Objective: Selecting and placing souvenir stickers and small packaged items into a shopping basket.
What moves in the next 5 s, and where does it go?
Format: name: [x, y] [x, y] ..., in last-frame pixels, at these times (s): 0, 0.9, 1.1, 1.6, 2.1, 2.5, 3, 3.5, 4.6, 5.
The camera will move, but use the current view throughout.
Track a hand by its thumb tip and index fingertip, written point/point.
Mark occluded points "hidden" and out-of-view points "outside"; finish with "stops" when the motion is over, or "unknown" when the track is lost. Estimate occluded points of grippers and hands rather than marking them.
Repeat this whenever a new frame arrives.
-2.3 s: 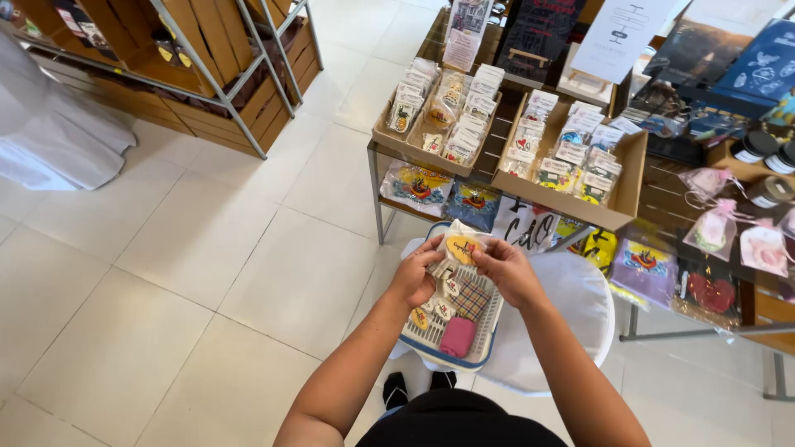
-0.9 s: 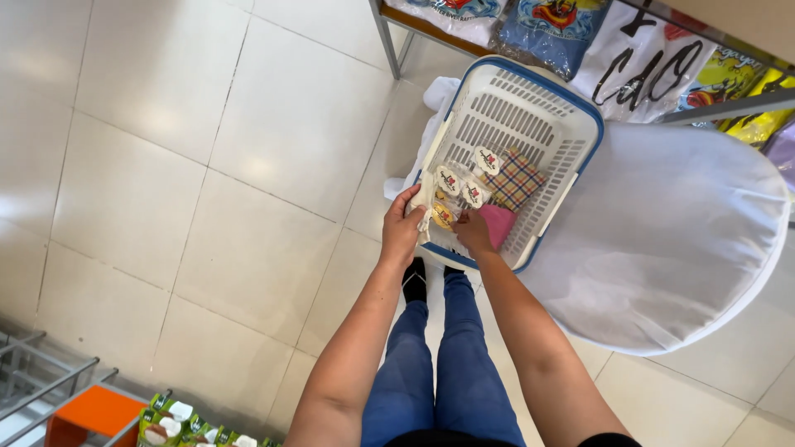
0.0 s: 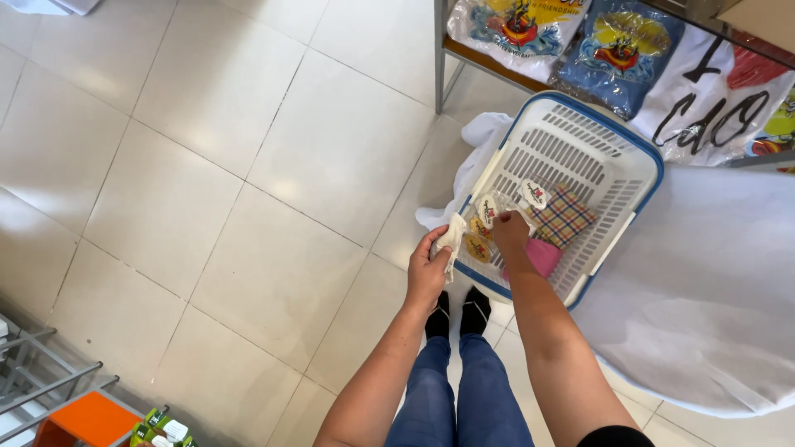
cream wiping cloth: [450, 241] [478, 243] [468, 251] [506, 294] [458, 349] [482, 383] [487, 282] [520, 83] outside outside
yellow oval souvenir packet: [479, 226] [491, 242] [487, 247] [511, 282] [549, 341] [535, 368] [555, 257] [584, 80] outside outside
left hand: [450, 250]/[446, 225] [476, 253]/[474, 227] [469, 263]/[468, 237] [496, 336]/[525, 312] [439, 378]/[446, 327] [501, 397]/[513, 357] [489, 272]/[493, 230] [509, 111]/[516, 42] outside outside
right hand: [494, 218]/[501, 217] [480, 252]/[496, 249] [487, 255]/[499, 252] [519, 292]/[526, 279] [584, 378]/[596, 358] [563, 422]/[574, 396] [578, 294]/[599, 280] [597, 105]/[628, 79] outside outside

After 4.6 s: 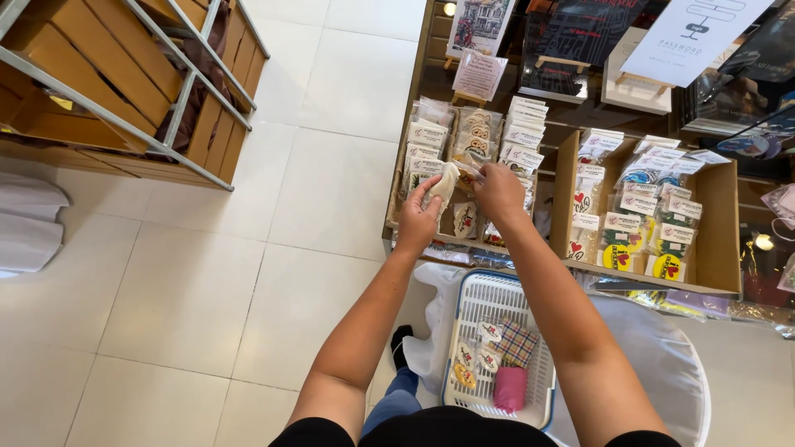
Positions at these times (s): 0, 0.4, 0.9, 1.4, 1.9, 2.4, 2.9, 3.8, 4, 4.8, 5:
cream wiping cloth: [442, 186] [445, 191] [445, 195] [447, 200] [483, 269] [512, 371] [484, 387] [479, 402] [490, 416] outside outside
yellow oval souvenir packet: [465, 374] [465, 374] [465, 374] [465, 374] [465, 374] [465, 374] [465, 374] [481, 366] [501, 375] outside [533, 441]
left hand: [439, 200]/[442, 178] [443, 204]/[444, 181] [441, 210]/[444, 187] [445, 214]/[446, 191] [482, 280]/[469, 253] [513, 385]/[498, 355] [487, 400]/[473, 376] [479, 414]/[468, 391] [489, 430]/[482, 404] outside outside
right hand: [474, 182]/[481, 177] [475, 183]/[479, 177] [468, 179]/[479, 159] [477, 175]/[478, 152] [510, 298]/[506, 284] [551, 380]/[546, 368] [497, 390]/[497, 383] [488, 368]/[492, 370] [509, 380]/[510, 376] outside outside

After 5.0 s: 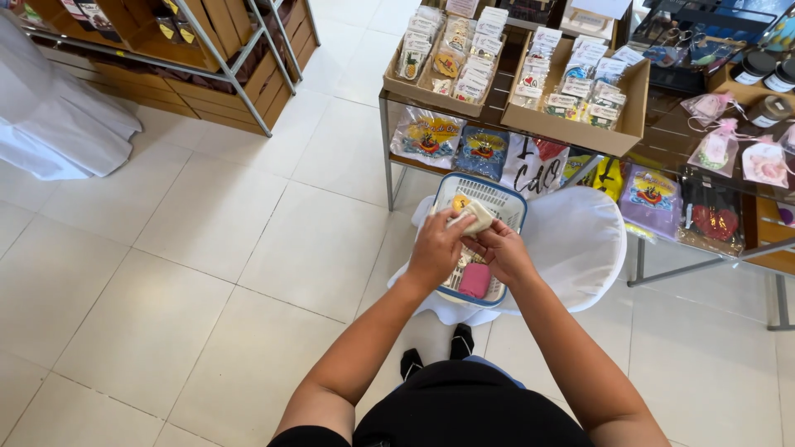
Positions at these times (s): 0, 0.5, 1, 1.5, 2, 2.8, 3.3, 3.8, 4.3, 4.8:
cream wiping cloth: [473, 219] [487, 171] [480, 196] [426, 161] [428, 137] [416, 64] [407, 57] [408, 62] [409, 62] [438, 89]
yellow oval souvenir packet: [462, 205] [499, 183] [489, 160] [455, 140] [461, 128] [452, 56] [439, 67] [440, 70] [439, 68] [445, 66]
left hand: [458, 234]/[475, 219] [476, 182]/[473, 164] [485, 185]/[482, 170] [424, 154]/[420, 146] [428, 137]/[424, 123] [416, 71]/[406, 51] [408, 64]/[402, 45] [409, 68]/[405, 52] [410, 68]/[407, 51] [438, 96]/[432, 79]
right hand: [478, 231]/[482, 220] [512, 186]/[518, 181] [502, 166]/[505, 161] [462, 147]/[469, 144] [469, 135]/[476, 131] [456, 59]/[461, 57] [445, 74]/[448, 73] [446, 75]/[447, 72] [448, 69]/[445, 62] [451, 154]/[450, 149]

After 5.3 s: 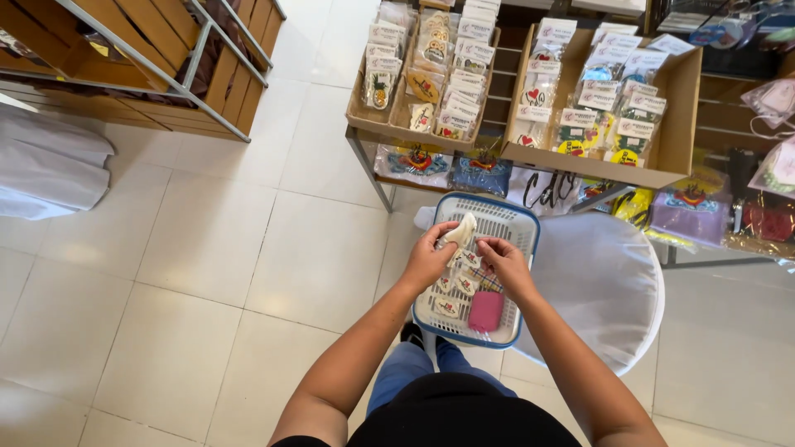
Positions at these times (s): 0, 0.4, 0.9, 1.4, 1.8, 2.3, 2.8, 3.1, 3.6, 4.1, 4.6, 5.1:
cream wiping cloth: [461, 232] [458, 286] [430, 295] [426, 296] [419, 306] [445, 313] [516, 359] [479, 357] [502, 356] [389, 303] [345, 286] [412, 266]
white oval souvenir packet with red heart: [466, 284] [466, 284] [466, 284] [466, 284] [468, 271] [476, 283] [497, 332] [518, 357] [517, 376] [443, 329] [417, 299] [448, 244]
left hand: [456, 248]/[458, 224] [454, 299]/[457, 276] [430, 302]/[426, 281] [429, 301]/[419, 283] [420, 311]/[411, 292] [446, 324]/[440, 302] [511, 385]/[528, 365] [467, 378]/[476, 354] [492, 367]/[492, 338] [381, 319]/[378, 289] [338, 304]/[335, 275] [389, 282]/[406, 270]
right hand: [481, 243]/[477, 241] [491, 276]/[489, 276] [465, 302]/[468, 296] [442, 278]/[453, 283] [456, 274]/[467, 273] [486, 290]/[490, 288] [519, 349]/[520, 334] [539, 363]/[541, 352] [533, 369]/[534, 357] [465, 331]/[466, 317] [436, 314]/[443, 306] [459, 267]/[466, 257]

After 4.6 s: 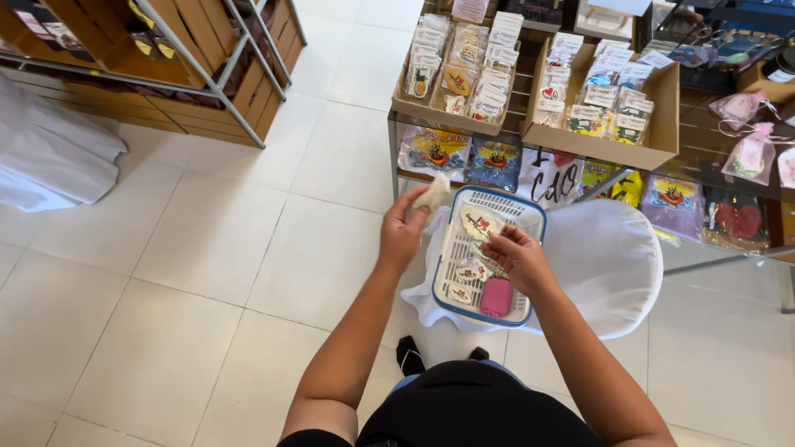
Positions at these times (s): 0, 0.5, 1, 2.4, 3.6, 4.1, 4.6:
cream wiping cloth: [432, 195] [481, 189] [452, 135] [424, 83] [450, 136] [492, 182] [490, 161]
white oval souvenir packet with red heart: [479, 223] [502, 183] [486, 111] [456, 97] [454, 78] stops
white oval souvenir packet with red heart: [455, 106] [455, 106] [455, 106] hidden [453, 133] [506, 188] [510, 190]
left hand: [425, 211]/[425, 186] [460, 204]/[476, 191] [438, 149]/[451, 134] [416, 91]/[424, 78] [452, 147]/[447, 133] [485, 185]/[481, 167] [484, 183]/[490, 159]
right hand: [495, 236]/[500, 230] [510, 203]/[514, 197] [493, 128]/[501, 121] [452, 123]/[460, 122] [457, 130]/[454, 121] [509, 182]/[509, 174] [521, 194]/[520, 187]

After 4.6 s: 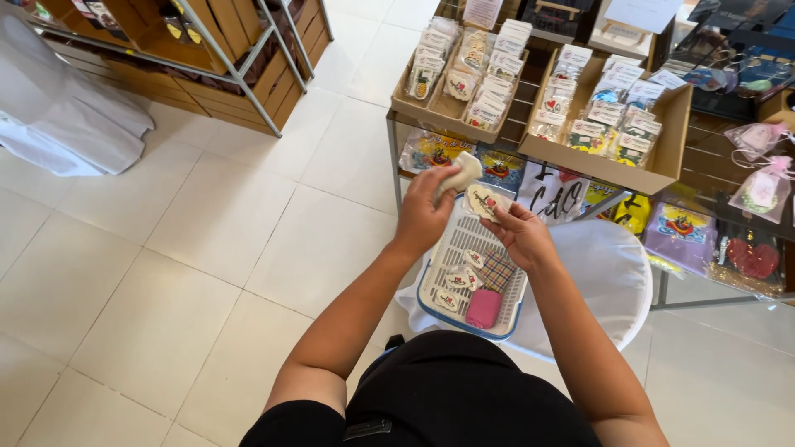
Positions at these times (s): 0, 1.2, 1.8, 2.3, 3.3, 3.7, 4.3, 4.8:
cream wiping cloth: [461, 171] [445, 211] [453, 185] [419, 99] [412, 82] [428, 129] [457, 254] [430, 275]
white oval souvenir packet with red heart: [487, 202] [472, 222] [472, 157] [456, 87] [445, 67] [447, 61] hidden hidden
left hand: [454, 192]/[461, 169] [431, 224]/[448, 213] [450, 186]/[454, 167] [419, 107]/[422, 88] [409, 90]/[413, 74] [428, 138]/[428, 119] [454, 260]/[448, 242] [430, 279]/[427, 264]
right hand: [499, 208]/[500, 202] [486, 232]/[487, 226] [484, 173]/[488, 168] [467, 103]/[471, 92] [461, 86]/[461, 75] [444, 165]/[445, 157] [490, 292]/[493, 282] [468, 279]/[472, 274]

